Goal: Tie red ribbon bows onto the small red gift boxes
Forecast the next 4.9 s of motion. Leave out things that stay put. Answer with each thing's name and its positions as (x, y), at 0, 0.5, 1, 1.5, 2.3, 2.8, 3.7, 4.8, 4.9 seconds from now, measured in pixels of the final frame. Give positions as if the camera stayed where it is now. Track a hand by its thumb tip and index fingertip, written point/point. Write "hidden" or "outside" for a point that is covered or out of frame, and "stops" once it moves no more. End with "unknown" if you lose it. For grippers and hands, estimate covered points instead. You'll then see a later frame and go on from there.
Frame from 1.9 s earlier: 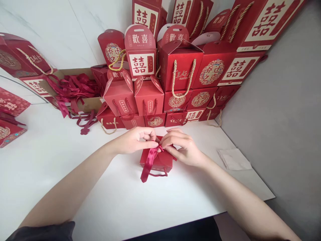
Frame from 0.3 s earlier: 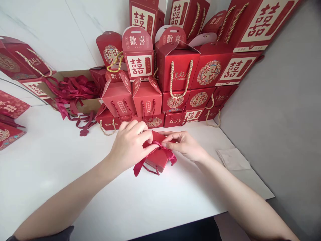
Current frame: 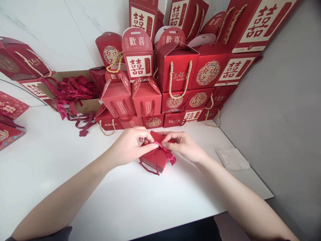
small red gift box with gold emblem: (156, 155) (157, 153) (159, 153) (158, 155) (159, 155) (159, 153) (157, 152) (156, 148) (156, 148)
red satin ribbon: (160, 146) (160, 145) (158, 145) (157, 150) (157, 151) (157, 148) (155, 146) (152, 142) (152, 142)
left hand: (158, 144)/(152, 148) (148, 145)/(142, 149) (153, 146)/(154, 141) (139, 153)/(145, 160) (147, 151)/(153, 152) (147, 146)/(151, 145) (152, 152)/(140, 147) (149, 137)/(140, 144) (150, 137)/(139, 144)
right hand: (163, 144)/(164, 147) (173, 143)/(175, 145) (165, 140)/(168, 144) (164, 147)/(169, 150) (164, 143)/(171, 154) (164, 145)/(171, 151) (164, 140)/(172, 149) (169, 142)/(173, 140) (170, 144)/(171, 137)

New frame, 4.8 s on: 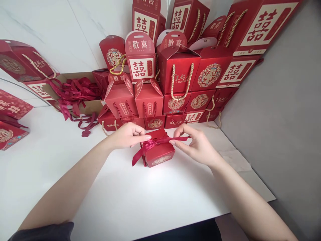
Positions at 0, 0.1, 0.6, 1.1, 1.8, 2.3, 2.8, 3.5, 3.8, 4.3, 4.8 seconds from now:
left hand: (151, 138)/(142, 145) (152, 138)/(141, 144) (152, 137)/(141, 143) (153, 150)/(143, 144) (151, 152)/(138, 145) (149, 151)/(137, 145) (151, 140)/(139, 147) (146, 148)/(141, 144) (145, 149)/(141, 146) (142, 152)/(142, 146) (139, 137)/(140, 128)
right hand: (171, 143)/(174, 140) (172, 145)/(173, 138) (177, 161)/(181, 161) (166, 143)/(169, 143) (165, 141)/(171, 146) (166, 139)/(172, 144) (172, 144)/(180, 150) (180, 133)/(178, 133) (164, 138)/(169, 142) (165, 138)/(172, 144) (171, 134)/(173, 142)

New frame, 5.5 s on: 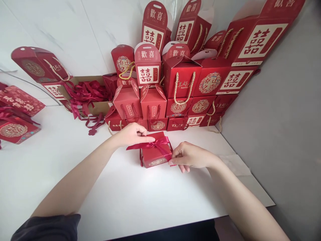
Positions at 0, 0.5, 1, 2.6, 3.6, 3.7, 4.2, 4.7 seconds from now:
small red gift box with gold emblem: (155, 150) (154, 144) (151, 154) (17, 156) outside stops
red satin ribbon: hidden hidden hidden hidden hidden (86, 81) (136, 120) (162, 128)
left hand: (154, 140)/(139, 141) (155, 144)/(137, 141) (155, 146)/(138, 139) (25, 138)/outside unknown
right hand: (171, 163)/(177, 168) (136, 167)/(141, 160) (165, 167)/(157, 175) (172, 181)/(166, 180) (166, 175)/(162, 175) (166, 174)/(162, 175) (160, 135)/(160, 108) (159, 113)/(161, 124)

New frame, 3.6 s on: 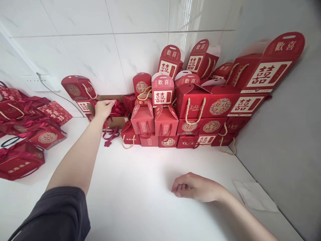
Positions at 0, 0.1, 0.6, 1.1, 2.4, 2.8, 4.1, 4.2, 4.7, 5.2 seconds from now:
red satin ribbon: hidden (113, 100) (157, 141) (177, 148) (178, 143) (174, 145) (174, 153) (172, 155) (174, 139) (182, 139)
right hand: (178, 196)/(174, 195) (178, 195)/(174, 195) (175, 154)/(176, 129) (175, 133)/(177, 143) (201, 123)/(193, 114) unknown

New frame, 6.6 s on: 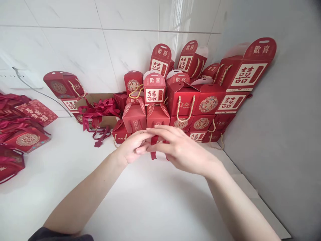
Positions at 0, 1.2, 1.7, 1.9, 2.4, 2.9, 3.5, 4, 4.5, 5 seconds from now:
red satin ribbon: (154, 146) (155, 162) (148, 164) (157, 143) (163, 150) (178, 161) (188, 179) (189, 182) (187, 192) (187, 192)
small red double-happiness gift box: (134, 118) (134, 118) (134, 118) (134, 118) (135, 118) (147, 145) (164, 165) stops
left hand: (155, 133)/(156, 138) (165, 148)/(165, 148) (161, 145)/(159, 149) (156, 138)/(153, 140) (125, 111)/(128, 105) (129, 130)/(132, 119) (161, 156)/(167, 155) (164, 159)/(169, 155) stops
right hand: (165, 147)/(149, 148) (156, 138)/(154, 142) (150, 155)/(146, 161) (157, 139)/(157, 150) (161, 139)/(160, 148) (181, 143)/(186, 150) (183, 161)/(182, 167) (184, 159)/(182, 163) (182, 164)/(177, 167) (182, 164)/(176, 168)

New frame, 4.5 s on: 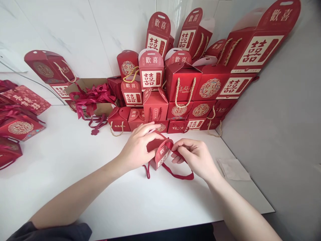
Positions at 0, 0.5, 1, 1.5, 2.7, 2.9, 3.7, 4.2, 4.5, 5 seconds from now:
red satin ribbon: (181, 175) (181, 176) (181, 176) (186, 166) stops

